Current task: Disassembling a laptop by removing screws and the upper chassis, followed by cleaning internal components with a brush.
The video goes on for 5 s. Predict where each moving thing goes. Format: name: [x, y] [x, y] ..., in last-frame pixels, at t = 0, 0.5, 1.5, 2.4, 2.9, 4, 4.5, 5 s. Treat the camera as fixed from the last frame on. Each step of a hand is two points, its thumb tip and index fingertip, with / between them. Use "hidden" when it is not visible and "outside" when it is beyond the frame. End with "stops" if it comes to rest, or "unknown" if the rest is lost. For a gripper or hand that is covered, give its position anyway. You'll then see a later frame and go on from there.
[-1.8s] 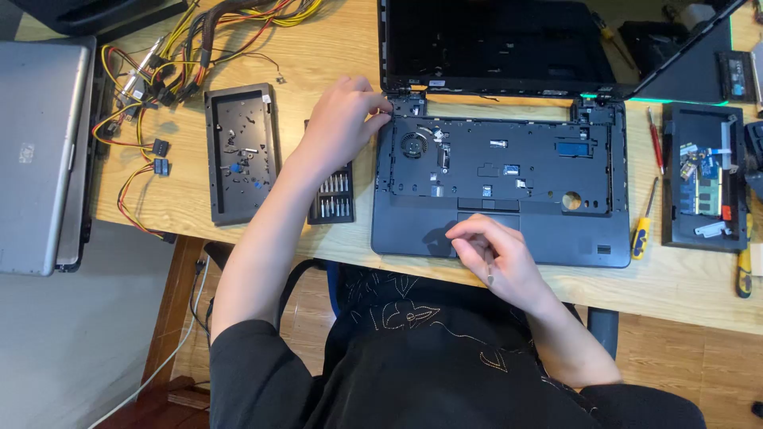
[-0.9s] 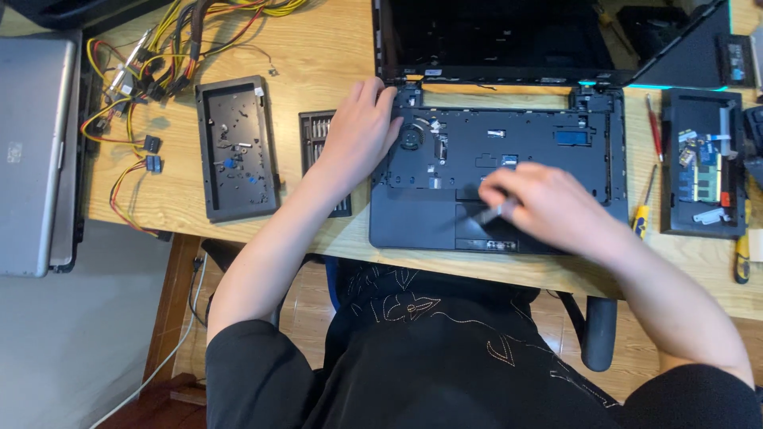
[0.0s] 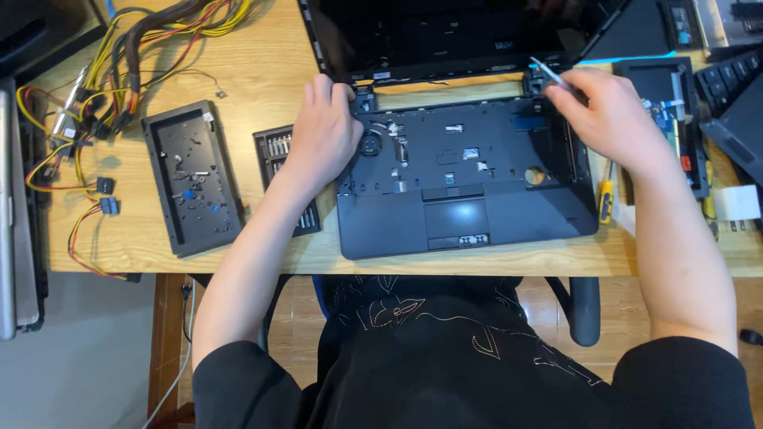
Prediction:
silver precision screwdriver: [553, 76] [560, 83] [607, 72] [599, 98] stops
left hand: [353, 122]/[348, 98] [436, 108]/[438, 96] [445, 101]/[438, 100] [513, 88]/[511, 86] [515, 83]/[511, 85] [397, 109]/[394, 110] stops
right hand: [549, 91]/[558, 85] [552, 96]/[553, 77] [594, 91]/[606, 80] outside/[604, 5] outside/[604, 19] [458, 102]/[462, 101] stops

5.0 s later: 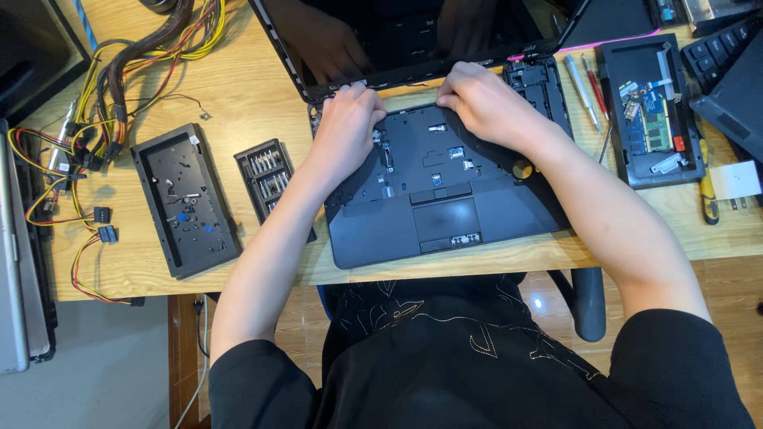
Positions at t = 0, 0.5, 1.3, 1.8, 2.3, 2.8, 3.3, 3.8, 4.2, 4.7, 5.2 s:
yellow-handled flat screwdriver: [604, 181] [604, 181] [604, 181] [612, 164] [604, 146] hidden hidden hidden hidden hidden hidden
left hand: [379, 114]/[377, 114] [364, 112]/[370, 104] [435, 254]/[438, 206] [437, 255]/[441, 204] [506, 262]/[517, 231] [547, 245]/[558, 209] [556, 243]/[566, 196] [565, 245]/[567, 200] [565, 241]/[568, 194] [570, 243]/[573, 195] [569, 236]/[566, 204]
right hand: [443, 103]/[447, 100] [452, 103]/[454, 95] [605, 150]/[600, 138] [597, 177]/[598, 158] [603, 157]/[603, 135] [594, 157]/[586, 139] [594, 165]/[589, 148] [593, 179]/[588, 166] [594, 181]/[583, 163] [594, 195]/[586, 178] [594, 239]/[592, 229]

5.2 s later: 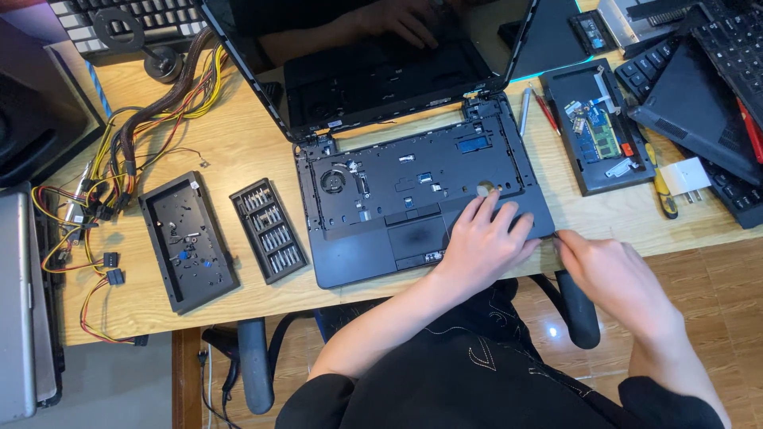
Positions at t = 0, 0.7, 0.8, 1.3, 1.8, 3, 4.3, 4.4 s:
left hand: [535, 243]/[527, 214] [531, 250]/[543, 228] [530, 250]/[542, 228] [457, 259]/[440, 214] [446, 261]/[438, 215] [457, 261]/[450, 211] [397, 279]/[394, 233] [397, 282]/[396, 236]
right hand: [563, 246]/[561, 238] [554, 254]/[559, 251] [552, 252]/[555, 247] [546, 248]/[551, 242] [547, 248]/[550, 240] [479, 261]/[485, 259] [420, 284]/[419, 278] [413, 287]/[413, 283]

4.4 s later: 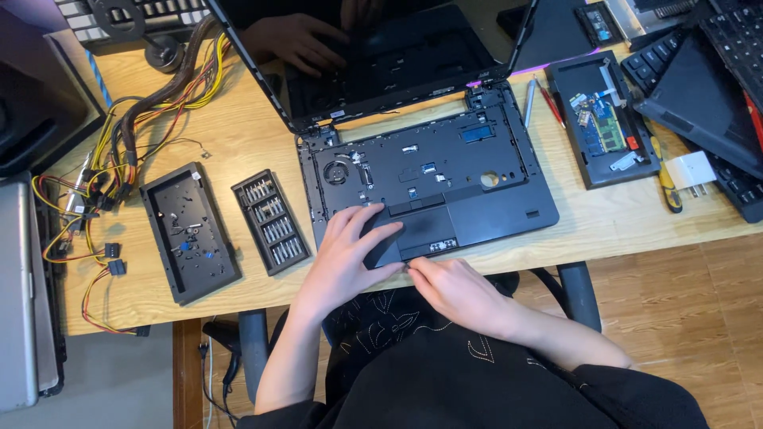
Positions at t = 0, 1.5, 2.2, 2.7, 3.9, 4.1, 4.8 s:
yellow-handled flat screwdriver: hidden [391, 323] [371, 298] hidden [292, 304] [291, 300] [275, 290]
left hand: [398, 270]/[397, 224] [383, 292]/[386, 268] [379, 305]/[379, 274] [334, 310]/[333, 279] [305, 314]/[319, 271] [304, 315]/[320, 274] [292, 295]/[306, 272]
right hand: [413, 274]/[413, 271] [410, 312]/[389, 304] [390, 281]/[374, 243] [386, 269]/[383, 239] stops

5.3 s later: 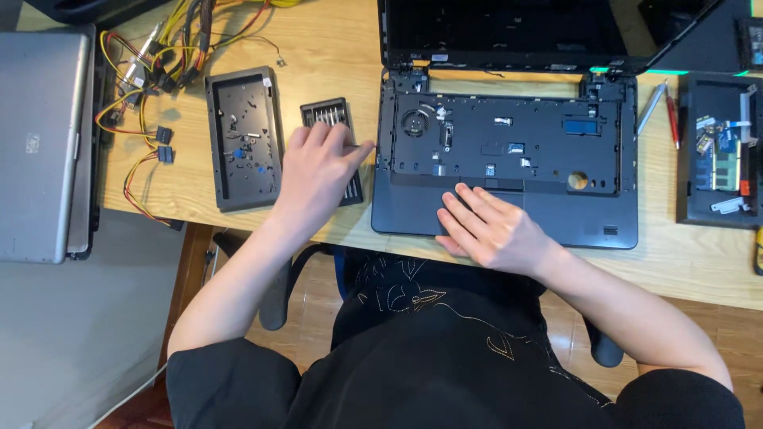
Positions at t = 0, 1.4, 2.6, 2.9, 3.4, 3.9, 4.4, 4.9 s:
yellow-handled flat screwdriver: [355, 148] [349, 114] [352, 103] [352, 104] [441, 163] [548, 55] [484, 70] [486, 72]
left hand: [350, 162]/[370, 142] [338, 115]/[352, 110] [354, 101]/[359, 100] [349, 102]/[353, 102] [438, 149]/[434, 138] [427, 95]/[425, 94] [430, 91]/[422, 93] [432, 90]/[422, 90]
right hand: [439, 236]/[446, 211] [438, 236]/[445, 211] [438, 234]/[444, 212] [438, 234]/[446, 210] [442, 218]/[452, 166] [536, 63]/[537, 56] [476, 80]/[480, 61] [478, 81]/[479, 65]

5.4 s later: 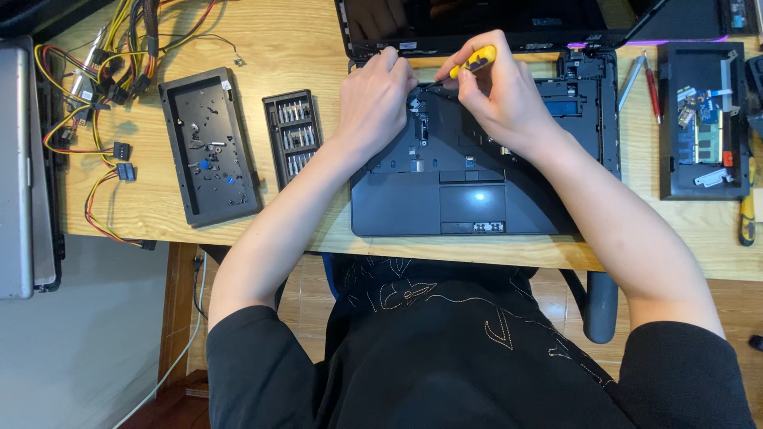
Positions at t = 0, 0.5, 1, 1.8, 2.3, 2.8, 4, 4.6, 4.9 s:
yellow-handled flat screwdriver: [471, 63] [469, 68] [458, 98] [485, 74] [514, 68] [573, 57] [655, 63] [660, 60] [708, 79]
black screwdriver bit case: [292, 141] [292, 141] [292, 141] [292, 141] [295, 144] [298, 139] [312, 128] [306, 134] [306, 134]
left hand: [413, 84]/[402, 82] [412, 83]/[403, 83] [413, 84]/[405, 81] [413, 84]/[402, 82] [440, 89]/[436, 81] [448, 82]/[444, 79] [427, 64]/[437, 59] [413, 77]/[408, 73] [441, 195]/[438, 176]
right hand: [460, 72]/[464, 55] [458, 75]/[463, 56] [449, 108]/[447, 86] [465, 86]/[470, 71] [500, 79]/[504, 65] [561, 67]/[565, 54] [662, 51]/[648, 57] [663, 65]/[654, 66] [727, 69]/[712, 71]

